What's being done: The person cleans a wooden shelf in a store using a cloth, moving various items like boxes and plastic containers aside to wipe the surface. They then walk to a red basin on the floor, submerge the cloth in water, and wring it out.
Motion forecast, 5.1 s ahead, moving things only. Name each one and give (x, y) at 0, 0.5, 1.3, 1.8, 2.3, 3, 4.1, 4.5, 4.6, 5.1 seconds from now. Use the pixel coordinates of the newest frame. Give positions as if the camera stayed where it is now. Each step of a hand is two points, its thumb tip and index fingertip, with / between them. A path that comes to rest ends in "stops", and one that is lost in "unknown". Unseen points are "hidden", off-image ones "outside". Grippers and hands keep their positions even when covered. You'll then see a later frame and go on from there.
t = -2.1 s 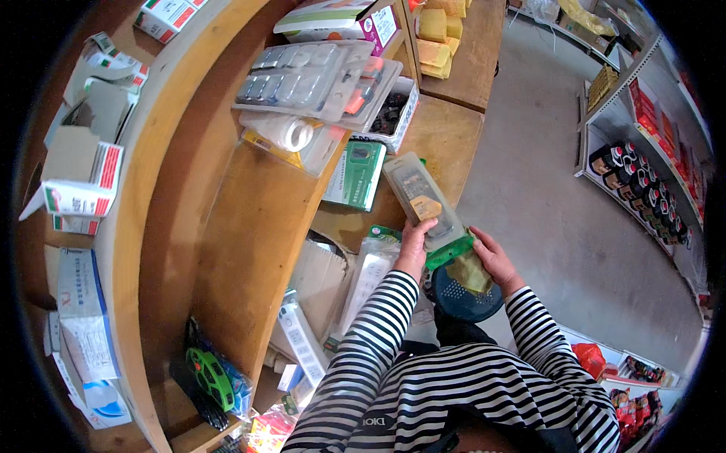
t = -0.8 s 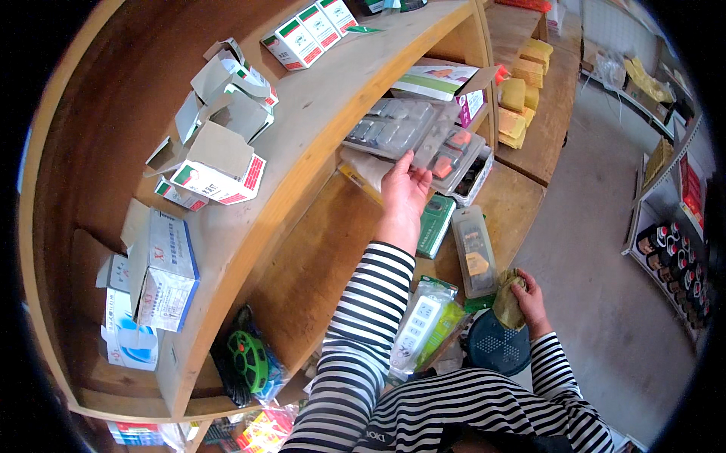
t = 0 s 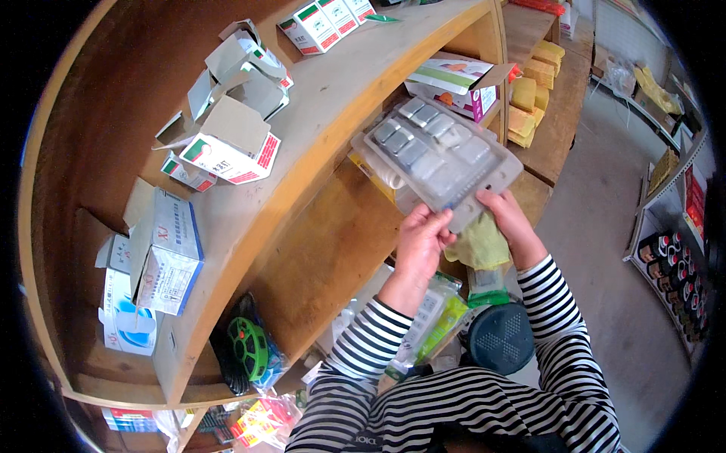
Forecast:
yellow-green cloth: (480, 243) (548, 298) (518, 281) (525, 295) (448, 239) (464, 286) (527, 283) (525, 283) (530, 289) (486, 269)
clear compartment box with grey hang tab: (437, 156) (540, 208) (517, 217) (528, 219) stops
light bulb in yellow blister pack: (383, 178) (383, 178) (383, 178) (383, 178) (394, 168) (388, 172) (518, 204) (513, 204) (510, 187) (510, 187)
left hand: (448, 212)/(445, 208) (537, 265)/(532, 265) (497, 279)/(498, 279) (394, 197)/(390, 191) (374, 172)/(374, 177) (369, 184)/(361, 184) (499, 219)/(500, 217) (495, 221)/(491, 212) (494, 235)/(488, 224) (425, 305)/(425, 286)
right hand: (483, 188)/(469, 184) (563, 263)/(561, 245) (524, 252)/(523, 253) (525, 275)/(522, 276) (447, 207)/(443, 206) (461, 258)/(454, 256) (541, 259)/(539, 262) (536, 262)/(535, 265) (543, 269)/(537, 269) (489, 277)/(493, 244)

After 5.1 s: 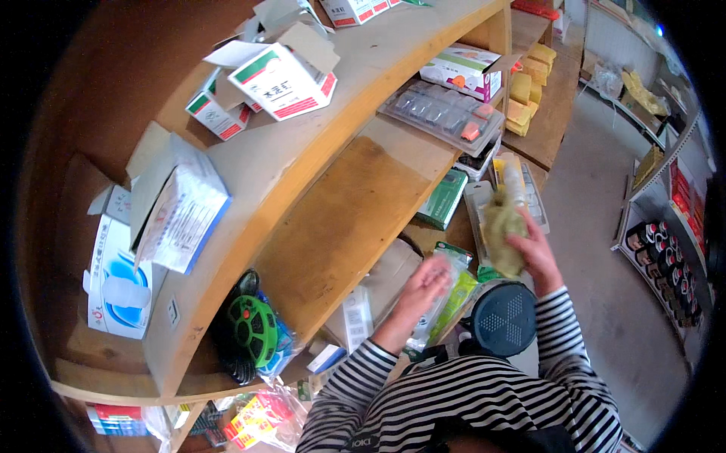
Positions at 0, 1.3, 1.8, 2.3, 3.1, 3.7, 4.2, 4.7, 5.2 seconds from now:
yellow-green cloth: (503, 234) (367, 151) (376, 128) (415, 94) (403, 99) (450, 169) (389, 126) (411, 157) (429, 103)
clear compartment box with orange latches: (442, 113) (450, 129) (522, 198) (529, 220) (528, 225) (529, 217) (530, 225) (536, 223) (555, 238)
left hand: (447, 271)/(444, 254) (369, 168)/(361, 152) (376, 140)/(372, 130) (409, 102)/(409, 95) (403, 111)/(402, 99) (435, 169)/(448, 155) (396, 142)/(388, 126) (396, 163)/(397, 143) (433, 122)/(436, 113)
right hand: (507, 240)/(506, 212) (498, 143)/(492, 140) (572, 238)/(562, 230) (577, 263)/(568, 254) (578, 267)/(568, 258) (578, 261)/(568, 251) (580, 268)/(570, 258) (586, 268)/(576, 258) (593, 286)/(585, 276)

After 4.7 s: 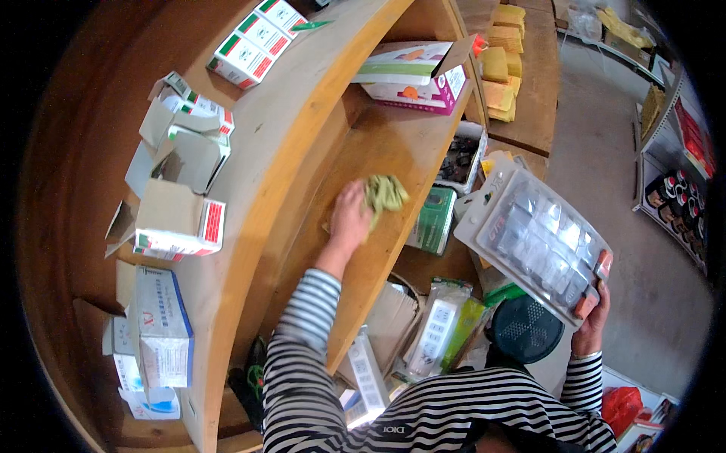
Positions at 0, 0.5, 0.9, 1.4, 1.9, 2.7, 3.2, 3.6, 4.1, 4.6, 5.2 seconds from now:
yellow-green cloth: (382, 195) (388, 124) (360, 120) (427, 190) (438, 167) (446, 156) stops
clear compartment box with orange latches: (537, 242) (563, 248) (554, 242) (541, 245) (553, 236) (471, 219) (456, 221) stops
white, green and purple cardboard box: (411, 76) (411, 76) (411, 76) (411, 76) (411, 76) (411, 76) (411, 76) (411, 76) (417, 76) (424, 80) (480, 72)
left hand: (367, 206)/(363, 183) (398, 145)/(400, 133) (370, 137)/(370, 126) (419, 221)/(428, 213) (426, 188)/(441, 174) (435, 173)/(447, 157) (435, 174)/(446, 158) (437, 174)/(447, 157) (438, 177)/(449, 156) (437, 175)/(447, 156) (437, 169)/(445, 152)
right hand: (601, 282)/(589, 268) (612, 295)/(603, 282) (608, 289)/(599, 276) (602, 288)/(592, 273) (599, 273)/(592, 262) (513, 223)/(510, 213) (485, 223)/(498, 204) (488, 187)/(497, 170) (434, 66)/(442, 68) (457, 68)/(456, 81) (533, 85)/(519, 86)

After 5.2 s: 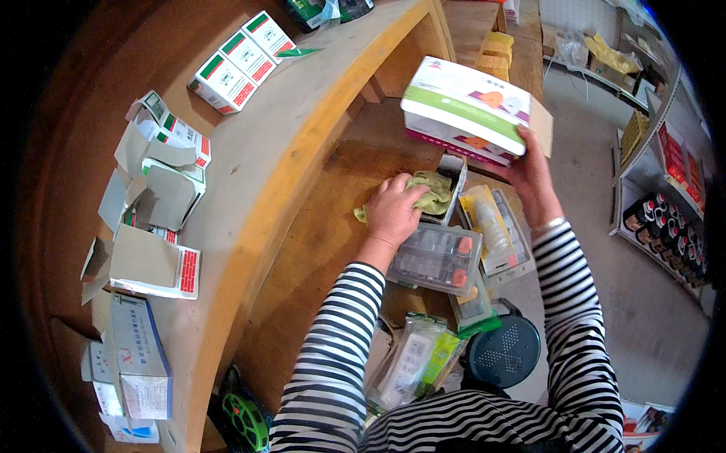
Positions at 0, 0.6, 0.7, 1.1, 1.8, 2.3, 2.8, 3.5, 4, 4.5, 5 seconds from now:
yellow-green cloth: (429, 191) (355, 118) (355, 109) (359, 113) (365, 106) (357, 123) (383, 103) (416, 112) (432, 121) (383, 143) (364, 106)
white, green and purple cardboard box: (467, 111) (568, 206) (571, 215) (583, 223) (585, 231) (583, 229) (580, 234) (574, 237) (579, 242) (572, 242) (573, 244)
left hand: (415, 206)/(425, 190) (364, 132)/(359, 124) (364, 124)/(359, 118) (365, 129)/(362, 117) (361, 117)/(356, 112) (358, 124)/(348, 125) (386, 111)/(387, 104) (406, 120)/(417, 113) (422, 119)/(435, 116) (367, 156)/(374, 141) (365, 113)/(368, 104)
right hand: (521, 126)/(505, 124) (615, 251)/(594, 237) (620, 263)/(600, 248) (625, 278)/(608, 259) (624, 284)/(607, 265) (622, 281)/(603, 261) (620, 289)/(606, 267) (614, 288)/(597, 268) (619, 296)/(602, 273) (614, 298)/(596, 273) (611, 298)/(596, 274)

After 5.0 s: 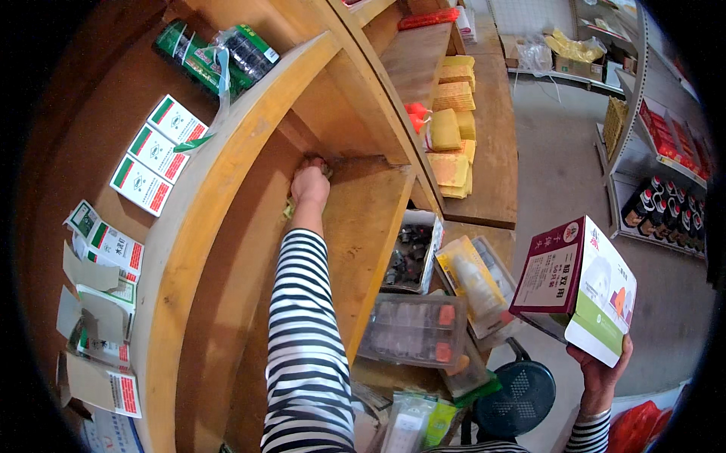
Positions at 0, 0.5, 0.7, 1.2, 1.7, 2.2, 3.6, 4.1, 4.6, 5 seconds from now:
yellow-green cloth: (318, 169) (325, 195) (381, 180) (387, 341) outside outside (573, 441) (629, 424) hidden (626, 448)
white, green and purple cardboard box: (576, 288) (572, 291) (576, 292) (523, 253) (373, 193) (357, 183) hidden (355, 179) stops
left hand: (319, 177)/(322, 165) (323, 182)/(326, 170) (377, 181)/(387, 168) (385, 334)/(395, 312) outside outside unknown
right hand: (628, 336)/(607, 311) (625, 338)/(603, 314) (629, 338)/(606, 315) (599, 285)/(563, 267) (429, 197)/(418, 195) (400, 161)/(397, 172) (603, 431)/(577, 423) (654, 413)/(638, 400) unknown

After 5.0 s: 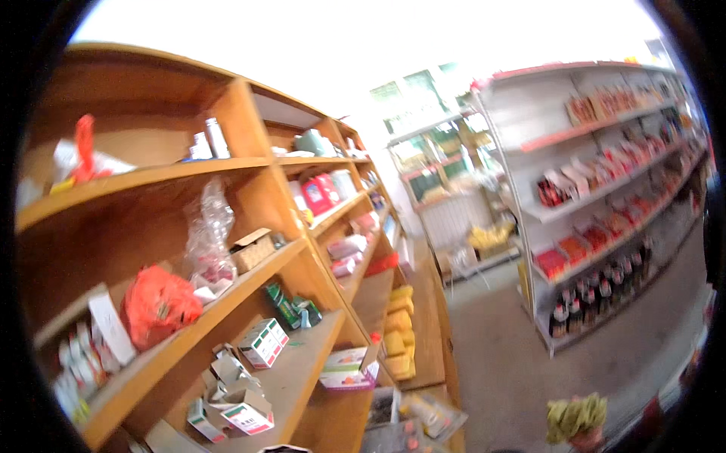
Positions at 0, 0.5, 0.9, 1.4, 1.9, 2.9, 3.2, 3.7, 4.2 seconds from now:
yellow-green cloth: (576, 416) (532, 376) (490, 375) (471, 443) outside (414, 410) (405, 403) (404, 396) (438, 406)
light bulb in yellow blister pack: (428, 413) (428, 413) (428, 413) (428, 413) (428, 413) (409, 403) (427, 413) stops
left hand: (389, 416)/(354, 401) (405, 366)/(369, 355) (441, 331)/(408, 331) (465, 447)/(453, 446) outside (445, 415)/(423, 426) (444, 412)/(421, 424) (446, 414)/(423, 425) (447, 419)/(422, 428)
right hand: (597, 392)/(579, 391) (541, 359)/(521, 367) (485, 361)/(476, 373) (467, 427)/(455, 431) (473, 435)/(456, 426) (422, 413)/(413, 407) (409, 407)/(406, 401) (408, 398)/(409, 392) (442, 408)/(443, 405)

